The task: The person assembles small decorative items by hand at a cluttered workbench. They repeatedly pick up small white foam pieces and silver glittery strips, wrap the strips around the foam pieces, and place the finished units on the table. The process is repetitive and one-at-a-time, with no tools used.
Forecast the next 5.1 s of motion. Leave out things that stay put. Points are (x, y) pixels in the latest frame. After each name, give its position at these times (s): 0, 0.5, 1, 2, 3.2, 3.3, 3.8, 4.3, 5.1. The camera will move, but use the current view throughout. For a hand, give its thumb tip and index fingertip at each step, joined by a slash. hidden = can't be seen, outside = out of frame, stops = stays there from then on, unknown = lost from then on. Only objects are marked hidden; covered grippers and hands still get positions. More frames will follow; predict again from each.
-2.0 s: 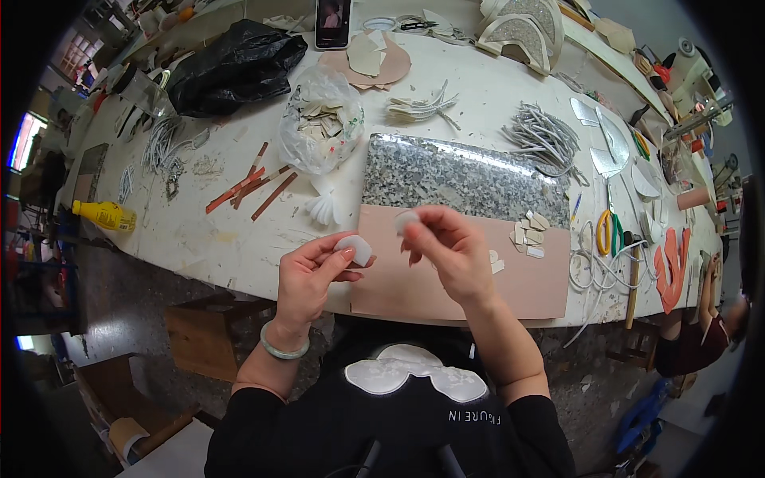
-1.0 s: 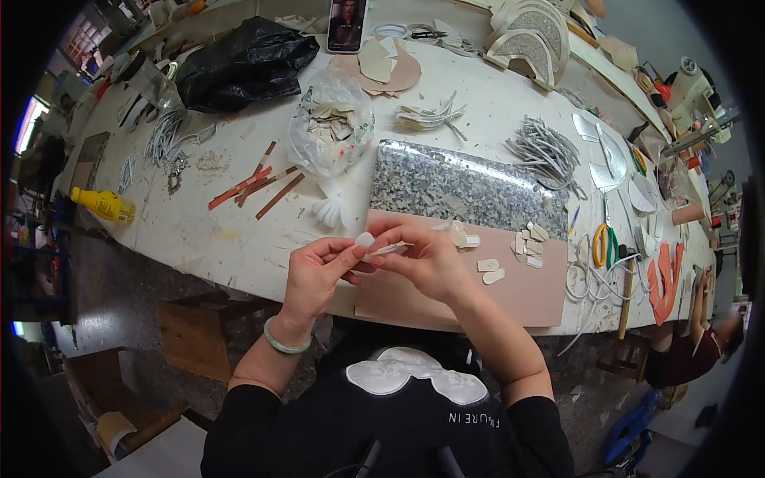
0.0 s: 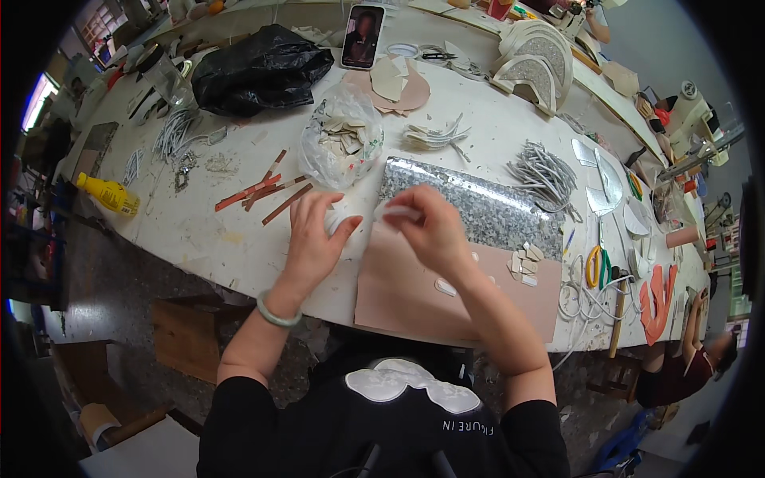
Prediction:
fanned stack of white foam pieces: (335, 222) (353, 243) (365, 235) (372, 233) (370, 238) (369, 236) (364, 235) (392, 199) hidden
left hand: (357, 227)/(345, 203) (348, 239)/(355, 227) (351, 236)/(356, 234) (357, 226)/(359, 227) (362, 212)/(379, 223) (364, 212)/(380, 220) (366, 204)/(370, 218) (387, 193)/(390, 184) (400, 217)/(397, 218)
right hand: (390, 223)/(395, 207) (363, 254)/(349, 227) (368, 248)/(368, 223) (385, 232)/(385, 222) (397, 227)/(379, 214) (398, 226)/(379, 215) (407, 219)/(397, 209) (410, 201)/(415, 177) (401, 362)/(394, 353)

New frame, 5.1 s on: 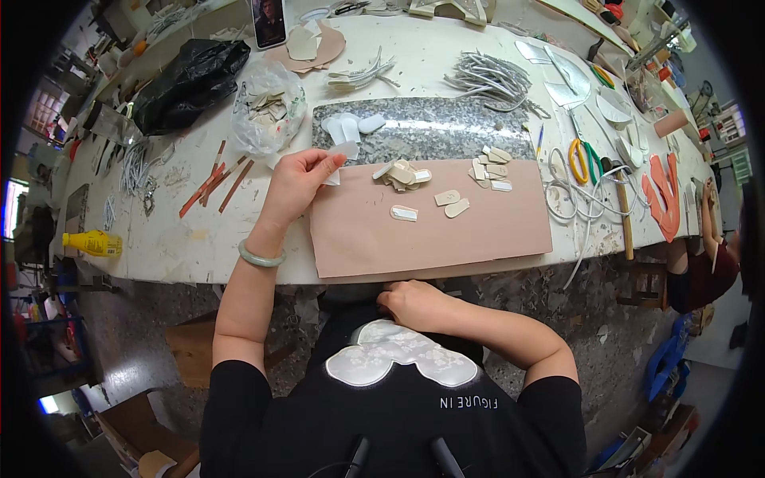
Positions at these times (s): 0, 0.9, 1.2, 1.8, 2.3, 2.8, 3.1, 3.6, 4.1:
small stack of white foam pieces: (273, 164) (273, 164) (277, 166) (293, 156) (317, 150) (321, 142) (340, 129) (367, 119) (380, 114)
left hand: (339, 160)/(340, 164) (333, 158)/(331, 146) (280, 168)/(284, 148) (298, 168)/(297, 144) (310, 147)/(316, 144) (326, 141)/(331, 138) (336, 136)/(342, 133) (345, 118)/(352, 124) (354, 103)/(369, 109)
right hand: (394, 313)/(385, 304) (360, 134)/(363, 119) (337, 149)/(338, 137) (310, 164)/(295, 143) (349, 128)/(344, 112) (370, 114)/(366, 101) (359, 131)/(360, 113) (367, 131)/(365, 115) (395, 115)/(372, 100)

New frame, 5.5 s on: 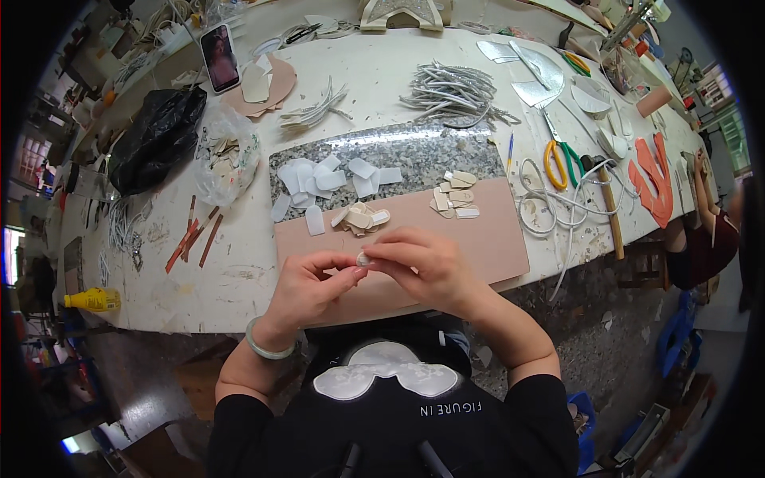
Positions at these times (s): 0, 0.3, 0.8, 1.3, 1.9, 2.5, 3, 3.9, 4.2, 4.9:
beige oval tab: (363, 258) (373, 256) (405, 260) (389, 210) (350, 214) (351, 221) (363, 234) (361, 232) (357, 238) (410, 137)
silver glittery strip: hidden hidden hidden (457, 126) (427, 167) (374, 212) (379, 231) (376, 233) (379, 240) (437, 229)
silver glittery strip: hidden hidden hidden hidden hidden (436, 321) (449, 341) (453, 336) (452, 313) (426, 296)
white backing paper strip: (363, 258) (373, 256) (398, 264) (421, 271) stops
left hand: (357, 270)/(362, 264) (372, 267)/(376, 263) (404, 253)/(402, 257) (383, 217)/(385, 201) (363, 213)/(363, 207) (346, 235)/(343, 215) (353, 240)/(353, 227) (356, 239)/(354, 225) (354, 238)/(355, 216) (421, 317)/(435, 304)
right hand: (375, 268)/(370, 249) (391, 266)/(380, 255) (437, 261)/(438, 255) (453, 139)/(452, 128) (426, 176)/(420, 159) (389, 216)/(387, 210) (383, 230)/(387, 230) (377, 239)/(380, 240) (380, 244)/(389, 244) (432, 162)/(422, 162)

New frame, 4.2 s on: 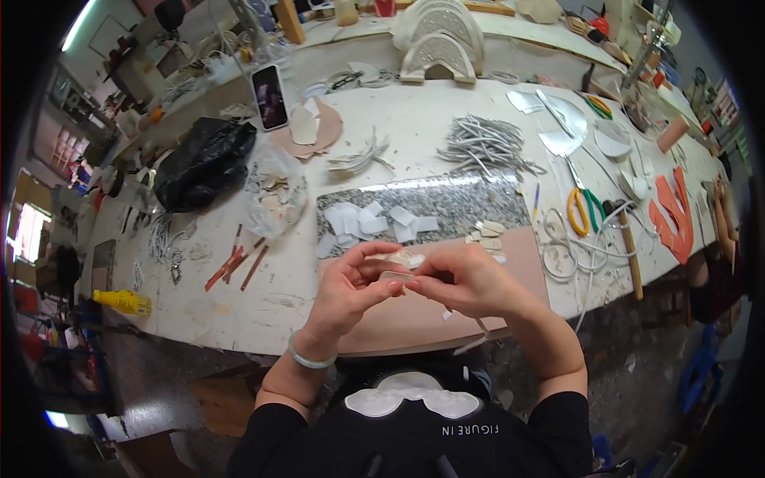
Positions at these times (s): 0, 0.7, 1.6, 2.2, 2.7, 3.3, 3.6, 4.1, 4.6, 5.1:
beige oval tab: (394, 277) (446, 193) (450, 276) (422, 301) (390, 306) (387, 302) (386, 301) (378, 297) (357, 267) (338, 162)
silver glittery strip: (414, 280) (465, 272) (474, 315) (448, 312) (420, 309) (414, 305) (413, 304) (406, 301) (386, 269) (360, 155)
silver glittery strip: (473, 343) (437, 330) (403, 282) stops
white foam piece: hidden hidden (355, 255) (342, 253) (379, 283) (386, 300) (385, 300) (377, 296) (359, 266) (340, 160)
left hand: (392, 277)/(394, 257) (446, 350)/(459, 340) (368, 258)/(353, 244) (348, 257)/(343, 247) (375, 284)/(381, 260) (380, 306)/(391, 278) (378, 309)/(390, 279) (381, 298)/(383, 274) (355, 272)/(364, 258) (345, 272)/(339, 256)
right hand: (415, 284)/(423, 284) (463, 215)/(454, 214) (461, 284)/(453, 285) (434, 305)/(425, 301) (419, 311)/(412, 305) (414, 307)/(414, 304) (412, 306)/(414, 304) (405, 302)/(405, 299) (387, 272)/(389, 269) (353, 154)/(357, 150)

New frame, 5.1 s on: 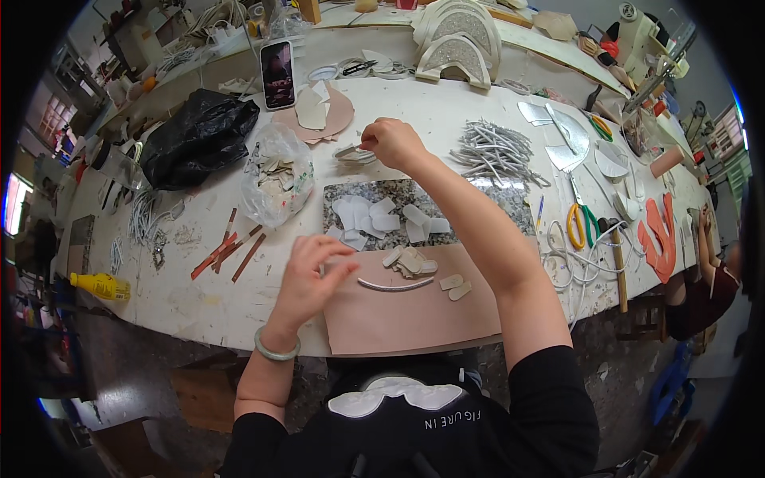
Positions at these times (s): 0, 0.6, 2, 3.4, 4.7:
silver glittery strip: (396, 287) (375, 286) (396, 311) (445, 335) (414, 315)
beige oval tab: (392, 257) (392, 257) (395, 290) (408, 297) (408, 318)
left hand: (353, 270)/(348, 252) (368, 290)/(366, 278) (386, 300)/(392, 293) (401, 305)/(406, 296) (400, 323)/(409, 305)
right hand: (363, 145)/(367, 142) (394, 294)/(386, 280) (409, 307)/(401, 293) (428, 327)/(420, 296) (441, 328)/(433, 316)

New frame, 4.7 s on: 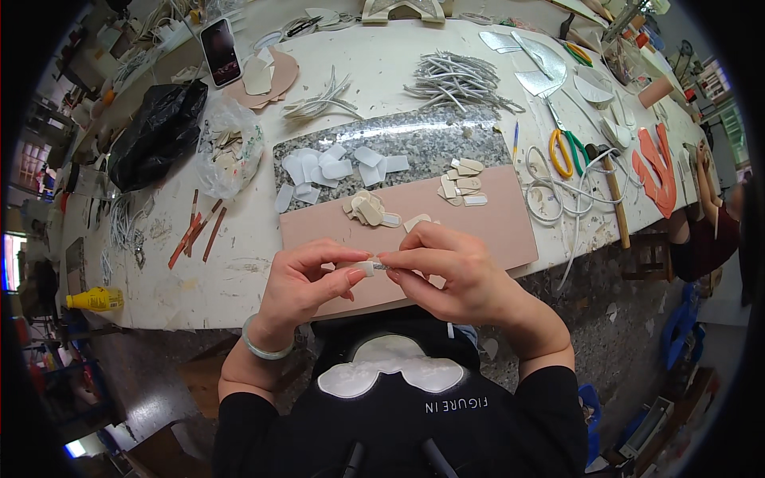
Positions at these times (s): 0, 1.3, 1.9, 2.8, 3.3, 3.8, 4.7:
silver glittery strip: (384, 266) (380, 274) (398, 269) (406, 264) (408, 262) (407, 261) (348, 213)
beige oval tab: (363, 269) (359, 277) (361, 271) (355, 267) (353, 264) (354, 264) (326, 216)
white foam piece: (283, 198) (283, 198) (267, 204) (354, 257) (354, 262) (354, 263) (320, 214)
left hand: (356, 276)/(365, 255) (356, 274)/(364, 261) (274, 209)/(266, 196) (341, 269)/(354, 234) (340, 275)/(350, 239) (345, 265)/(349, 239) (317, 225)/(313, 192)
right hand: (400, 276)/(387, 263) (384, 287)/(388, 279) (385, 283)/(377, 265) (394, 276)/(394, 263) (390, 272)/(392, 262) (385, 274)/(389, 263) (356, 209)/(352, 201)

